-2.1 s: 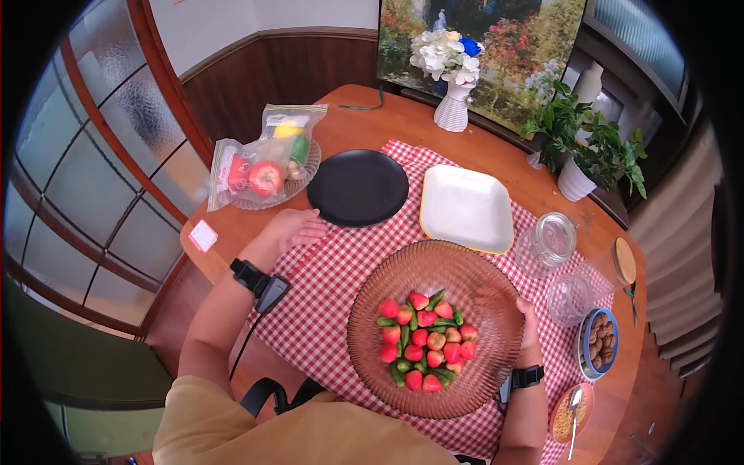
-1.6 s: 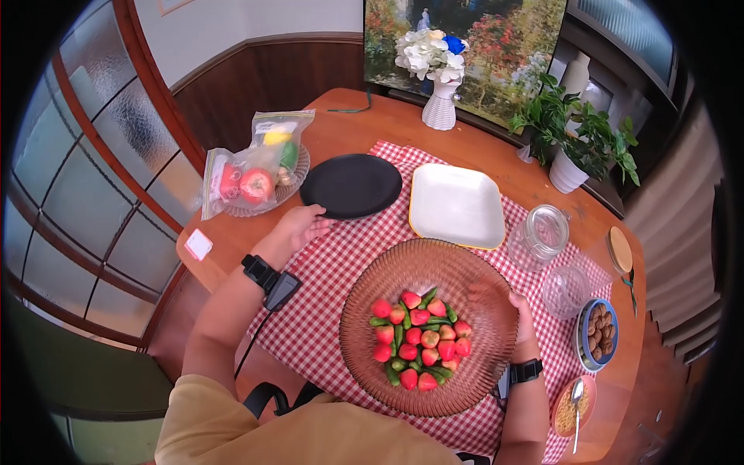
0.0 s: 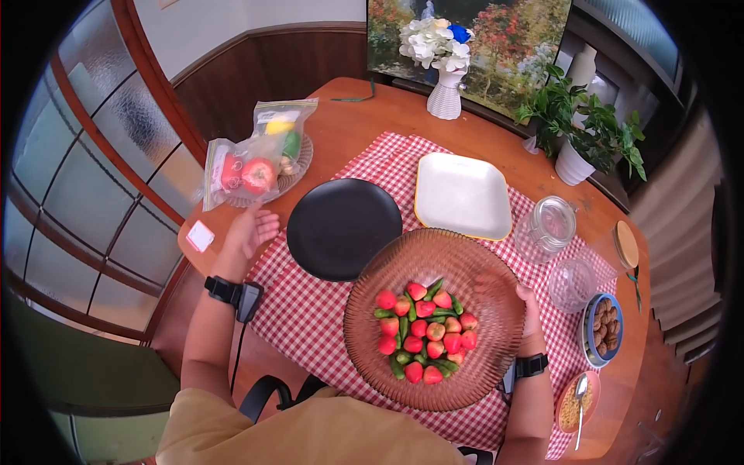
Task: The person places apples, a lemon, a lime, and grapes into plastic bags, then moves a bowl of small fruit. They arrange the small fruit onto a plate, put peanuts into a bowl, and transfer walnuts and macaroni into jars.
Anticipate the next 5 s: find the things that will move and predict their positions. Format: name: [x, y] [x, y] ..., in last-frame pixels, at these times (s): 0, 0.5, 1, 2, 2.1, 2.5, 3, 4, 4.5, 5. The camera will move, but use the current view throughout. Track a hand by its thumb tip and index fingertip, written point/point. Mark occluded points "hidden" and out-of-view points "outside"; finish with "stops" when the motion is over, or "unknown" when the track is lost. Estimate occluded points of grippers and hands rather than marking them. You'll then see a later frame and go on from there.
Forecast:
clear glass plate: [266, 171] [269, 169] [325, 149] [338, 148] stops
zip bag of red apples: [242, 173] [246, 171] [298, 143] [312, 141] stops
zip bag with lemon, lime and grapes: [284, 135] [288, 134] [355, 126] [369, 123] stops
left hand: [260, 200]/[271, 217] [257, 194]/[264, 193] [295, 170]/[304, 172] [325, 179]/[311, 183] [356, 210]/[348, 209] [387, 255]/[390, 254] stops
right hand: [519, 285]/[491, 276] [518, 286]/[491, 274] [519, 286]/[490, 274] [517, 285]/[491, 275] [517, 284]/[490, 275] [518, 284]/[499, 271] [462, 346]/[461, 321] [455, 341]/[449, 323] [433, 349]/[428, 316] [514, 281]/[523, 265]

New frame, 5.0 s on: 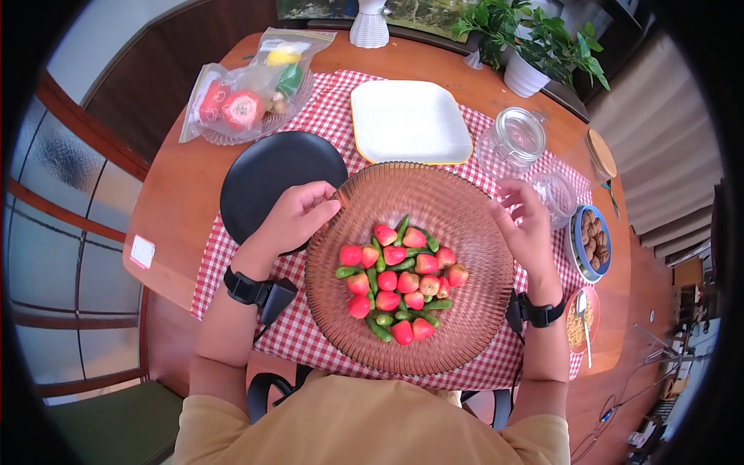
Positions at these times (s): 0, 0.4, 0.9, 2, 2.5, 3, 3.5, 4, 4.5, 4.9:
small red strawberry: [427, 264] [427, 264] hidden [375, 160] [290, 154] [296, 160] stops
small red-yellow strawberry: [350, 255] [350, 255] [350, 255] [350, 255] [350, 255] [350, 255] [343, 223] [337, 190] [331, 156] [315, 175]
left hand: [338, 205]/[339, 208] [385, 249]/[395, 204] [424, 304]/[442, 273] [384, 196]/[384, 168] [298, 169]/[287, 153] [391, 225]/[402, 196] [376, 276]/[390, 261] [365, 280]/[376, 260] [337, 175]/[333, 151] [315, 189]/[316, 169]
right hand: [492, 207]/[497, 187] [496, 213]/[464, 204] stops

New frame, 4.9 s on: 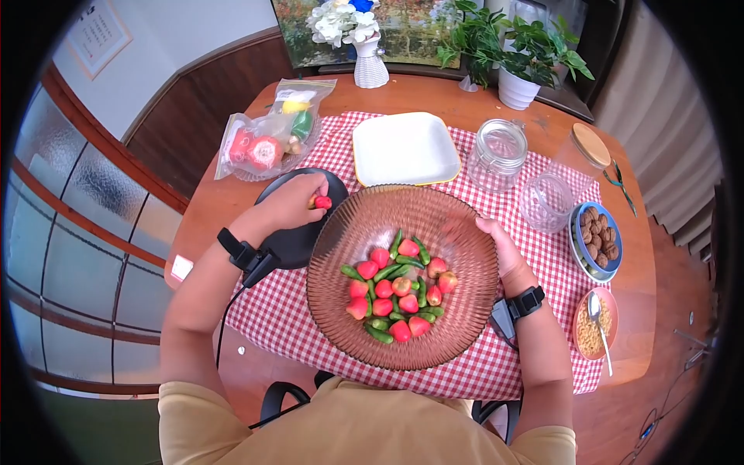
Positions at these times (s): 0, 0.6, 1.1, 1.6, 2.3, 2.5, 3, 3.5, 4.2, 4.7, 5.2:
small red strawberry: [408, 249] [408, 249] [408, 249] [408, 249] [408, 249] [408, 249] [400, 250] [368, 229] [329, 204] stops
small red strawberry: [379, 257] [379, 257] [379, 257] [379, 257] [379, 257] [379, 257] [379, 257] [378, 251] [333, 180] [326, 188] [326, 188]
left hand: [321, 212]/[319, 196] [326, 208]/[328, 189] [326, 211]/[331, 189] [335, 199]/[333, 183] [349, 212]/[354, 204] [349, 211]/[356, 204] [350, 213]/[359, 205] [352, 213]/[358, 207] [267, 183]/[261, 179] [266, 191]/[263, 189] [268, 190]/[262, 187]
right hand: [476, 219]/[452, 217] [476, 219]/[452, 216] [476, 219]/[451, 217] [477, 219]/[451, 218] [473, 220]/[474, 194] [425, 250]/[419, 221] [395, 259]/[387, 243] [380, 261]/[372, 247] [330, 191]/[333, 181] [328, 180]/[334, 167] [390, 303]/[379, 283]

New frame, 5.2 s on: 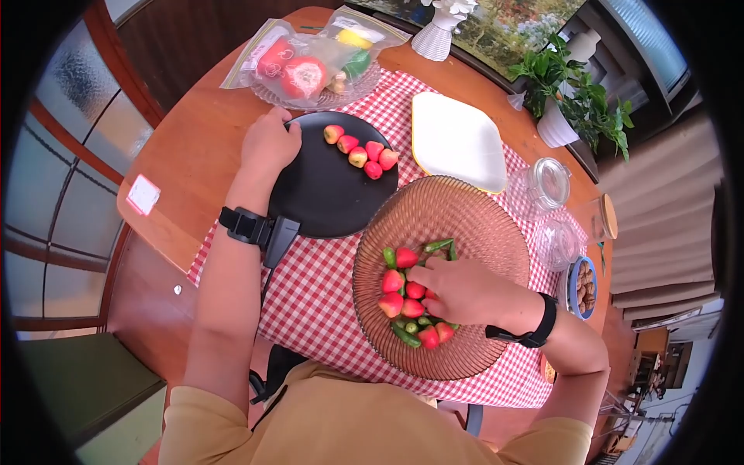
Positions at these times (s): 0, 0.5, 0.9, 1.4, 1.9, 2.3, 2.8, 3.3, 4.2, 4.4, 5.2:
small red strawberry: [415, 289] [430, 272] [377, 143] [362, 134] stops
small red strawberry: [406, 257] [406, 257] [406, 257] [406, 257] [406, 257] [406, 257] [417, 258] [430, 260] [310, 143] stops
small red strawberry: [393, 280] [393, 280] [393, 280] [393, 280] [393, 280] [393, 280] hidden hidden [298, 133] stops
small red strawberry: [460, 302] [460, 302] [460, 302] [460, 302] [460, 302] hidden hidden hidden hidden hidden [351, 145]
left hand: [294, 124]/[285, 118] [295, 124]/[285, 118] [295, 125]/[286, 119] [294, 125]/[286, 119] [296, 114]/[286, 110] [426, 246]/[431, 223] [398, 282]/[416, 270] [418, 278]/[435, 259] [306, 153]/[298, 119] [272, 130]/[266, 119] [256, 133]/[261, 131]
right hand: [430, 307]/[420, 282] [439, 284]/[426, 261] [381, 158]/[380, 139] [358, 130]/[365, 118] [455, 263]/[454, 244] [478, 308]/[469, 279] [477, 306]/[465, 291] [477, 312]/[463, 291] [486, 314]/[474, 298] [483, 313]/[476, 299] [343, 167]/[350, 159]

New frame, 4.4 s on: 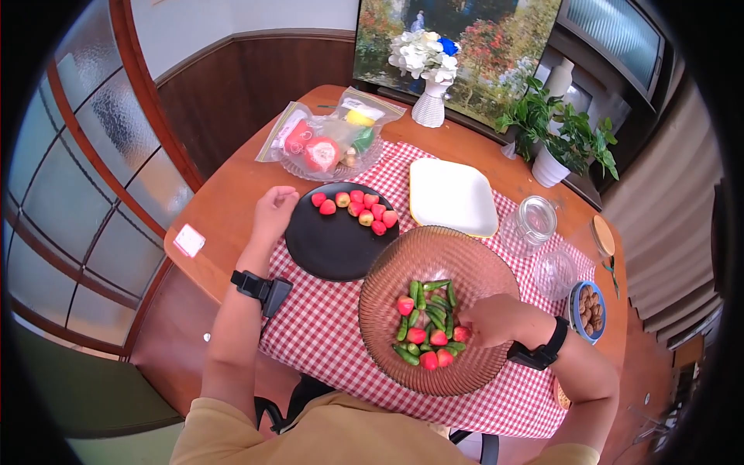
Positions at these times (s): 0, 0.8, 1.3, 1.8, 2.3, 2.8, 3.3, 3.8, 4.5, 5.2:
small red strawberry: hidden [351, 207] [345, 230] stops
small red-yellow strawberry: [444, 357] [444, 357] [444, 357] [444, 357] [444, 357] [443, 355] [362, 221] [333, 219] [346, 216] [346, 216]
small red-yellow strawberry: [405, 306] [405, 306] [405, 306] [405, 306] [405, 306] [405, 306] [405, 306] [405, 306] [411, 299] [409, 278]
right hand: [479, 340]/[473, 329] [352, 224]/[358, 218] [358, 209]/[355, 187] [443, 350]/[436, 326] [445, 366]/[435, 346] [449, 366]/[444, 350] [362, 237]/[367, 232] [336, 223]/[342, 212] [421, 310]/[410, 296] [417, 332]/[414, 316]

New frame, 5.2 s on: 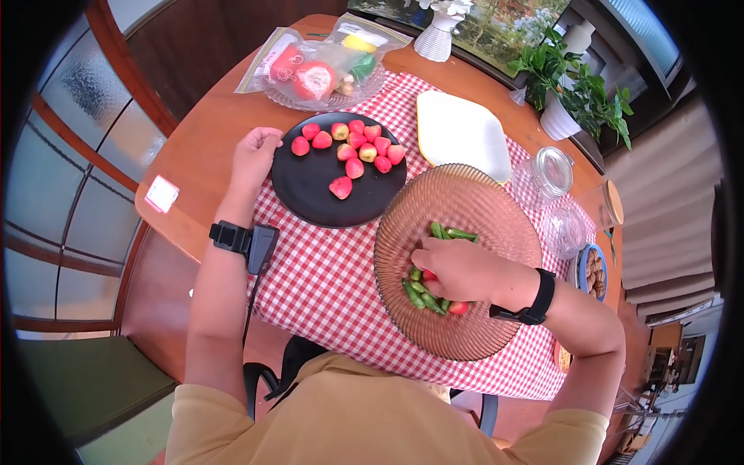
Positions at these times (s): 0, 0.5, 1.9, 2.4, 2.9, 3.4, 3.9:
small red-yellow strawberry: [426, 227] [428, 206] [362, 193] stops
small red strawberry: [429, 276] [447, 197] [361, 173] stops
small red strawberry: [459, 307] [459, 307] [459, 307] [466, 297] [469, 286] [377, 147] [364, 154]
small red strawberry: [475, 279] [475, 279] [477, 273] [474, 292] [422, 223] [366, 155] [347, 163]
left hand: [276, 134]/[280, 134] [277, 135]/[281, 134] [291, 140]/[291, 149] stops
right hand: [429, 288]/[425, 270] [431, 230]/[426, 212] [477, 283]/[478, 268] [472, 309]/[468, 289] [474, 299]/[472, 289] [375, 169]/[372, 151] [464, 182]/[466, 151]

